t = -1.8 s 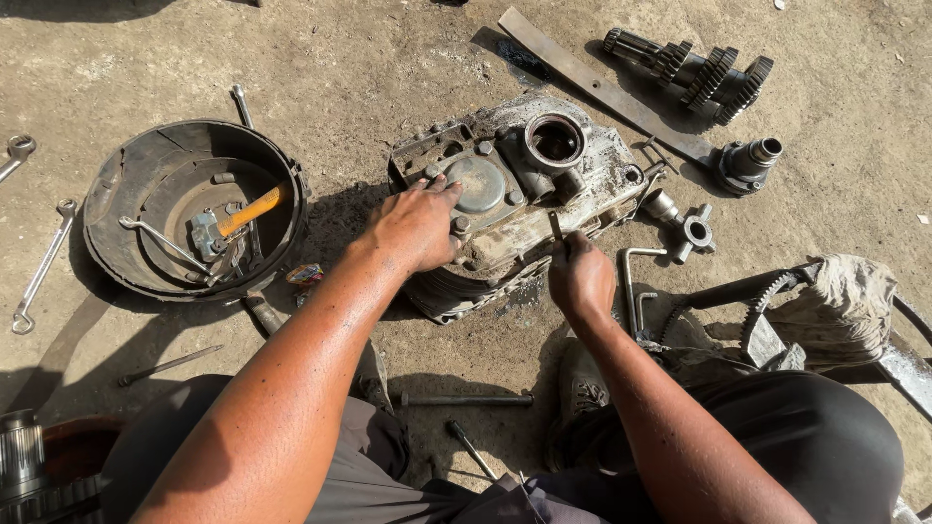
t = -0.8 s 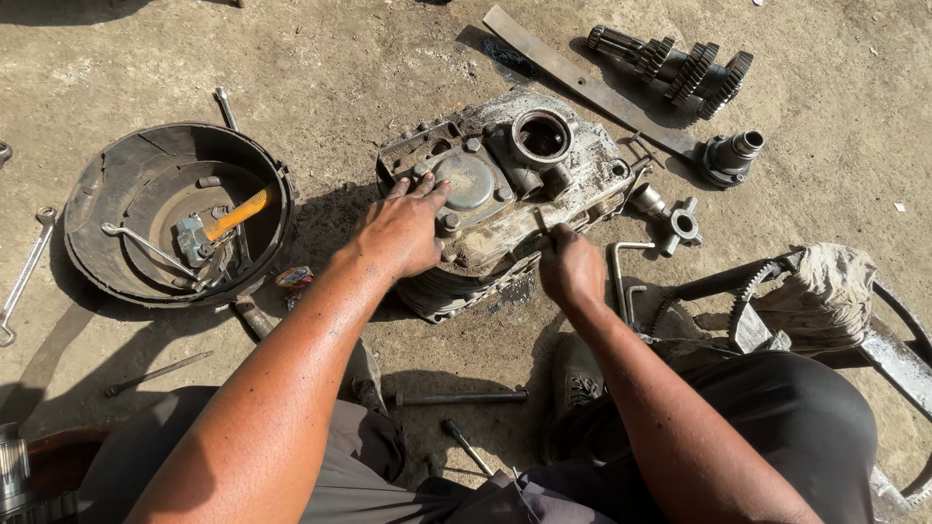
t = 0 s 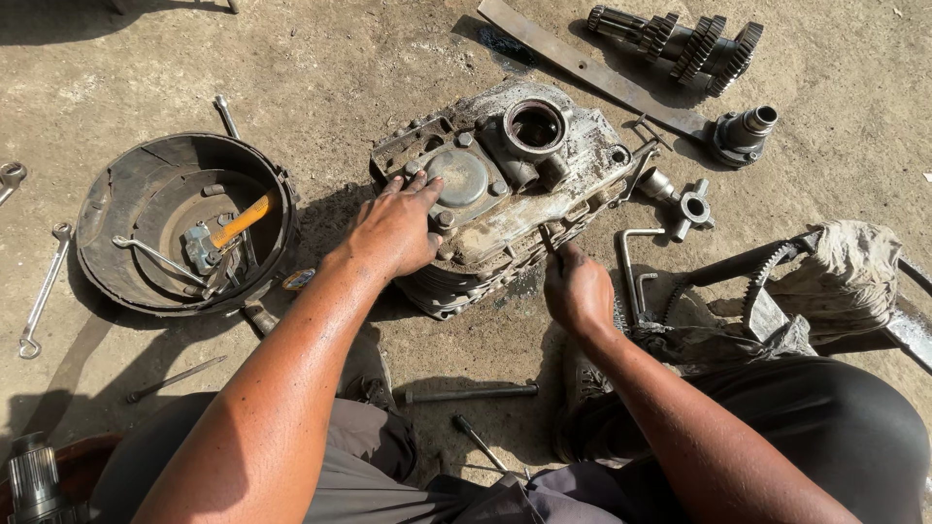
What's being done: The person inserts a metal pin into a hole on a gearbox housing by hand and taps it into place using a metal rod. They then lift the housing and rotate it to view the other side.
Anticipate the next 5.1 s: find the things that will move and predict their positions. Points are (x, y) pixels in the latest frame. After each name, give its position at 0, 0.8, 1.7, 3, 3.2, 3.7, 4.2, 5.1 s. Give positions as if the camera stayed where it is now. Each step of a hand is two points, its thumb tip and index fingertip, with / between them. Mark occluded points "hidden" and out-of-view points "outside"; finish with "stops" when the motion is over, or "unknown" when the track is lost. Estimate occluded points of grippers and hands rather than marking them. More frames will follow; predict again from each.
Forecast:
thin flat metal rod: (549, 242) (536, 250) (510, 241) (529, 222) (537, 213) (516, 226) (465, 258) (513, 237)
right hand: (554, 257)/(555, 266) (546, 261)/(545, 266) (528, 250)/(527, 259) (527, 231)/(522, 240) (541, 223)/(540, 234) (520, 238)/(515, 251) (474, 270)/(479, 277) (522, 254)/(524, 262)

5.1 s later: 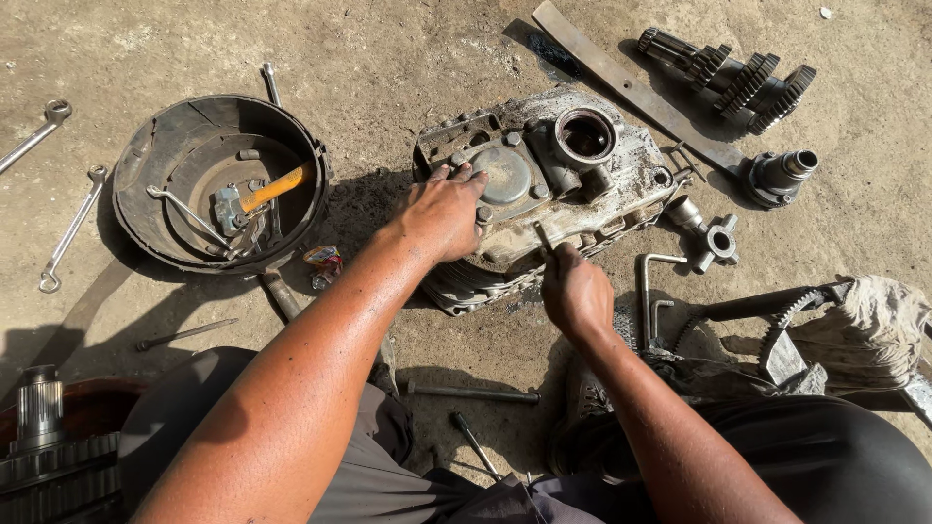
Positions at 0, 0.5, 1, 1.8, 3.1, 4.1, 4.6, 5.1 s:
thin flat metal rod: (545, 242) (589, 225) (551, 233) (542, 231) (567, 228) (498, 251) (565, 222) (514, 244)
right hand: (552, 260)/(551, 268) (588, 229)/(590, 239) (556, 247)/(556, 259) (546, 241)/(544, 248) (570, 245)/(558, 251) (510, 271)/(515, 274) (557, 236)/(557, 245) (526, 254)/(525, 269)

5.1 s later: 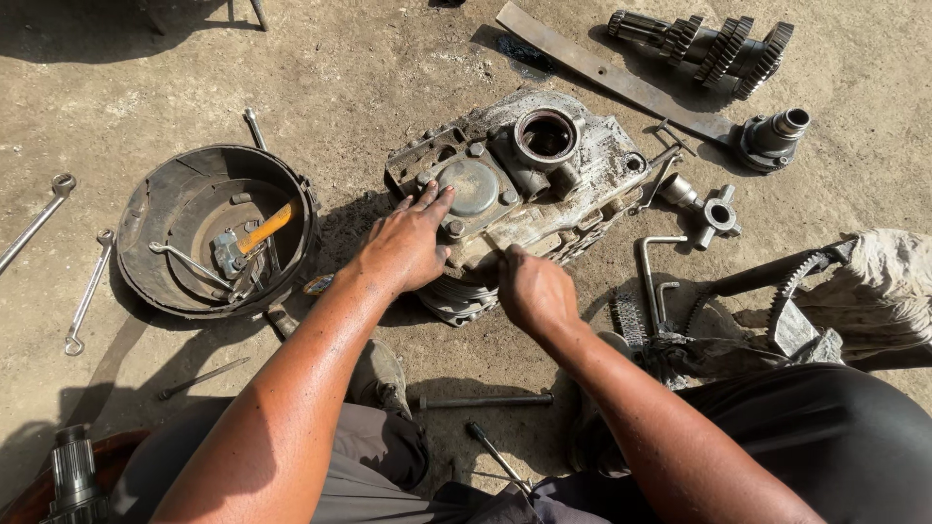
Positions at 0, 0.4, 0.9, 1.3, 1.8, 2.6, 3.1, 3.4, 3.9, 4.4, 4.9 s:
thin flat metal rod: (495, 249) (531, 238) (493, 257) (527, 237) (553, 223) (490, 256) (541, 220) (482, 256) (614, 132) (638, 201) (645, 202)
left hand: (445, 254)/(446, 188) (447, 256)/(446, 190) (445, 254)/(443, 192) (446, 254)/(441, 191) (444, 249)/(438, 189) (428, 236)/(445, 186) (430, 234)/(445, 182) (441, 235)/(445, 184) (439, 210)/(434, 197) (424, 150)/(393, 142) (459, 149)/(417, 142)
right hand: (508, 257)/(511, 271) (536, 251)/(536, 262) (510, 268)/(513, 282) (544, 252)/(543, 264) (559, 236)/(558, 240) (500, 271)/(501, 282) (534, 237)/(532, 246) (492, 271)/(497, 272) (619, 157)/(622, 157) (632, 218)/(636, 213) (631, 215)/(637, 216)

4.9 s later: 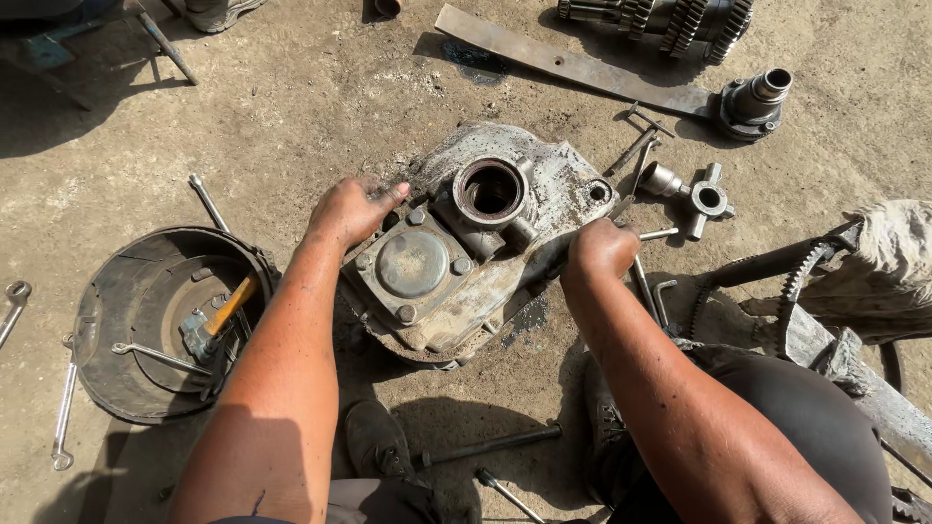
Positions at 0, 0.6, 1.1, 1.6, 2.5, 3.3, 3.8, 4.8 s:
grey metal gearbox housing: (466, 240) (447, 230) (416, 245) (416, 235) (417, 222) (416, 236) (406, 229) (411, 220)
thin flat metal rod: (619, 213) (535, 109) (536, 222) (539, 219) (545, 212) (522, 223) (514, 261) (503, 273)
left hand: (409, 192)/(369, 185) (376, 245)/(357, 274) (369, 285)/(330, 294) (363, 281)/(331, 296) (381, 252)/(364, 269) (375, 273)/(350, 292) (365, 272)/(347, 293) (369, 262)/(350, 280)
right hand: (605, 229)/(613, 226) (532, 116)/(526, 118) (527, 232)/(522, 238) (545, 213)/(542, 220) (560, 229)/(554, 226) (538, 218)/(539, 221) (531, 255)/(537, 262) (511, 278)/(520, 281)

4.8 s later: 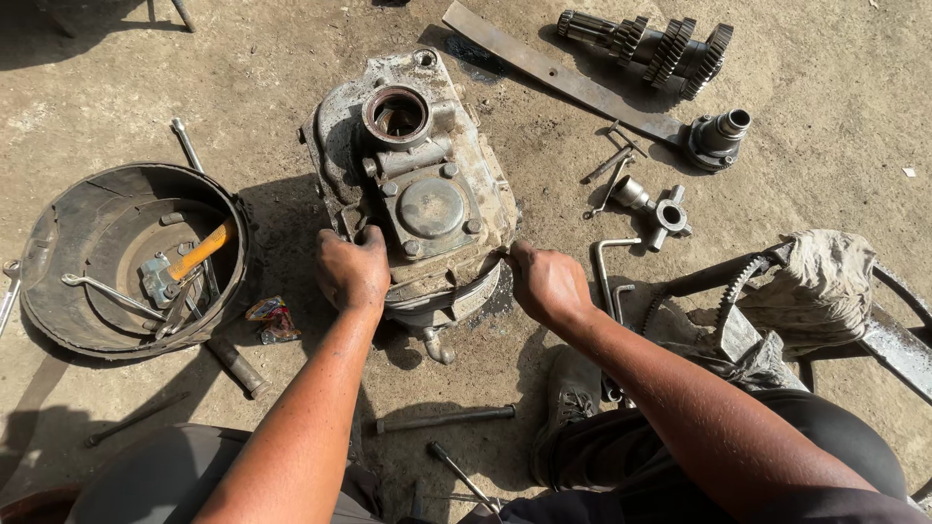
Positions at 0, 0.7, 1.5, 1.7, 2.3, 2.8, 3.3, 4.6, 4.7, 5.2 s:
thin flat metal rod: (502, 252) (527, 238) (514, 245) (509, 261) (504, 256) (517, 275) (495, 300) (508, 260) (515, 269) (508, 273)
right hand: (510, 256)/(517, 262) (534, 239)/(543, 250) (514, 243)/(522, 256) (514, 258)/(522, 278) (508, 262)/(509, 275) (523, 267)/(513, 277) (497, 275)/(485, 286) (510, 272)/(506, 284) (514, 277)/(510, 291) (516, 279)/(516, 273)

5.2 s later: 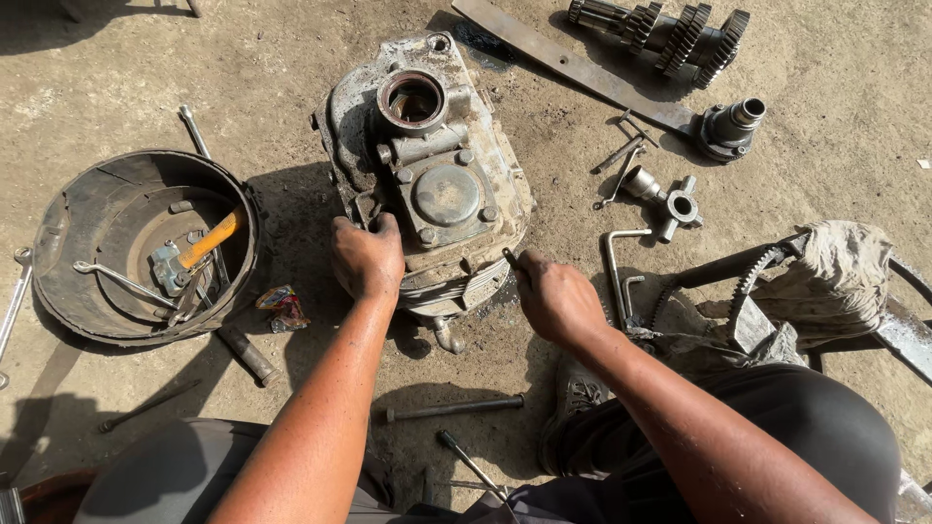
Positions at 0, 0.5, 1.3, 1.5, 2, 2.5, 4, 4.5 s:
thin flat metal rod: (514, 262) (506, 251) (509, 253) (501, 255) (496, 254) (476, 264) (535, 222) (487, 248)
right hand: (522, 268)/(522, 262) (505, 266)/(504, 273) (507, 261)/(503, 268) (503, 262)/(500, 267) (503, 264)/(500, 260) (479, 267)/(477, 268) (538, 226)/(542, 230) (492, 250)/(488, 254)

